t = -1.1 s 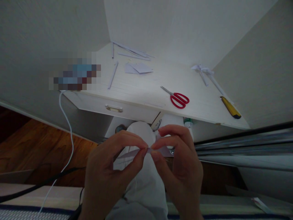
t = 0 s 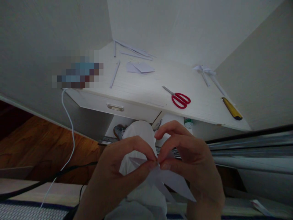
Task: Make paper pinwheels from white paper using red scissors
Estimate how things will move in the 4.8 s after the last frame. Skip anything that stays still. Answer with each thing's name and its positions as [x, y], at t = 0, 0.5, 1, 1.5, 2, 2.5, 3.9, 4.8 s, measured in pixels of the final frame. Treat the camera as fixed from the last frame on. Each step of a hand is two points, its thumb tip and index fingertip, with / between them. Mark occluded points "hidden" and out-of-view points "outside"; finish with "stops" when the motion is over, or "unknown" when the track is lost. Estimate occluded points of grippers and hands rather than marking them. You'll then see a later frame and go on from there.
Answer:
red-handled scissors: [178, 98] [178, 98] [178, 98] [178, 98] [174, 95] [167, 137] [159, 153] [159, 157]
white paper with slits: [161, 176] [159, 174] [155, 177] [143, 150] [135, 148] [135, 147] [141, 154] [136, 157]
left hand: [150, 159]/[156, 167] [150, 158]/[158, 164] [152, 156]/[162, 161] [140, 144]/[143, 146] [135, 141]/[137, 146] [135, 142]/[135, 146] [142, 152]/[142, 153] [141, 152]/[140, 157]
right hand: [153, 165]/[158, 165] [154, 158]/[158, 160] [155, 150]/[159, 153] [182, 105]/[180, 100] [176, 100]/[178, 99] [156, 149]/[171, 131] [167, 159]/[165, 145] [167, 159]/[165, 152]

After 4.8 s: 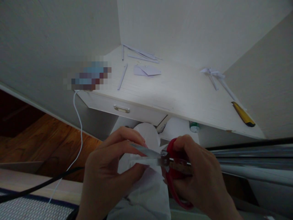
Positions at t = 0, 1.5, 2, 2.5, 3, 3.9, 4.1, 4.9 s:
red-handled scissors: [172, 164] [193, 106] stops
white paper with slits: [146, 162] [153, 162] [154, 158] [150, 150] [155, 158] [156, 157] [156, 161] [158, 170]
left hand: [151, 157]/[150, 162] [152, 140]/[149, 130] [152, 144]/[153, 133] [147, 139]/[145, 130] [154, 149]/[154, 131] [154, 153]/[156, 153] [151, 154]/[156, 155] [154, 154]/[157, 166]
right hand: [176, 165]/[175, 158] [152, 143]/[149, 139] [157, 133]/[155, 138] [161, 141]/[161, 132] [162, 142]/[158, 145] [162, 147]/[160, 144] [160, 150]/[158, 146] [161, 153]/[163, 149]

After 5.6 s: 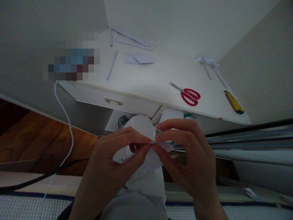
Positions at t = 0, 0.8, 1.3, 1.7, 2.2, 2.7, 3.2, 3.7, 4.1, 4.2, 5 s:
white paper with slits: [151, 156] [153, 156] [151, 156] [152, 164] [154, 168] [153, 162] [154, 161] [152, 164] [152, 167] [153, 167] [149, 145]
left hand: [144, 145]/[154, 151] [145, 145]/[153, 153] [146, 146]/[156, 150] [145, 148]/[154, 153] [146, 152]/[157, 158] [149, 153]/[152, 155] [150, 148]/[153, 151] [150, 148]/[151, 153] [150, 150]/[150, 155] [148, 149]/[149, 155] [145, 141]/[150, 145]
right hand: [155, 144]/[156, 139] [157, 145]/[160, 144] [157, 146]/[157, 146] [167, 150]/[156, 153] [163, 149]/[157, 155] [156, 151]/[153, 156] [155, 147]/[154, 145] [155, 142]/[155, 147] [153, 143]/[154, 148] [153, 146]/[154, 148] [157, 144]/[156, 149]

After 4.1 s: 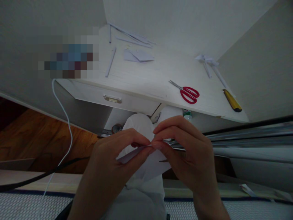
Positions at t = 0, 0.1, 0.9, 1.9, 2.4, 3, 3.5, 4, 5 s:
white paper with slits: [151, 163] [152, 163] [148, 141] [155, 159] [150, 154] [151, 157] [150, 158] [151, 157] [153, 150]
left hand: [150, 146]/[149, 151] [148, 146]/[148, 151] [145, 138]/[150, 141] [149, 142]/[150, 148] [146, 138]/[150, 146] [146, 141]/[150, 151] [146, 141]/[149, 150] [147, 140]/[150, 151] [144, 142]/[149, 145]
right hand: [153, 139]/[153, 144] [152, 142]/[153, 144] [157, 140]/[155, 145] [164, 139]/[160, 140] [149, 141]/[153, 141] [154, 140]/[157, 147] [150, 145]/[156, 146] [152, 141]/[158, 147] [165, 138]/[158, 148]

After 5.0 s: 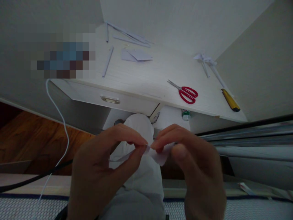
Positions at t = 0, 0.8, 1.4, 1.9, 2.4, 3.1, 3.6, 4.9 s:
white paper with slits: [149, 154] [150, 175] [146, 157] [150, 149] [188, 95] hidden hidden hidden
left hand: [141, 145]/[145, 149] [141, 149]/[148, 155] [144, 143]/[147, 146] [144, 138]/[152, 140] [174, 90]/[198, 81] unknown
right hand: [161, 142]/[154, 152] [148, 155]/[152, 152] [148, 144]/[152, 145] [154, 139]/[156, 143] [187, 95]/[199, 90] unknown

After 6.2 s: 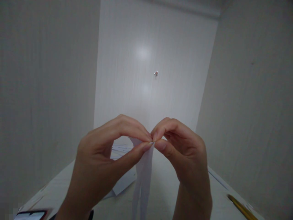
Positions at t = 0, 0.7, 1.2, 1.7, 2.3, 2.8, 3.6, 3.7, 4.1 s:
red-handled scissors: outside outside outside [179, 217] [190, 129] [179, 132] [173, 147] [172, 148] [168, 152]
white paper with slits: [144, 165] [141, 164] [137, 183] [136, 184] [133, 175] [131, 166] [135, 163] [136, 164] [136, 168]
left hand: [146, 146]/[152, 148] [147, 140]/[151, 141] [147, 136]/[153, 145] [144, 136]/[149, 144] [142, 135]/[146, 142] [139, 137]/[142, 142] [142, 137]/[147, 138] [142, 137]/[147, 138] [144, 141]/[151, 138]
right hand: [150, 138]/[154, 143] [154, 132]/[155, 135] unknown

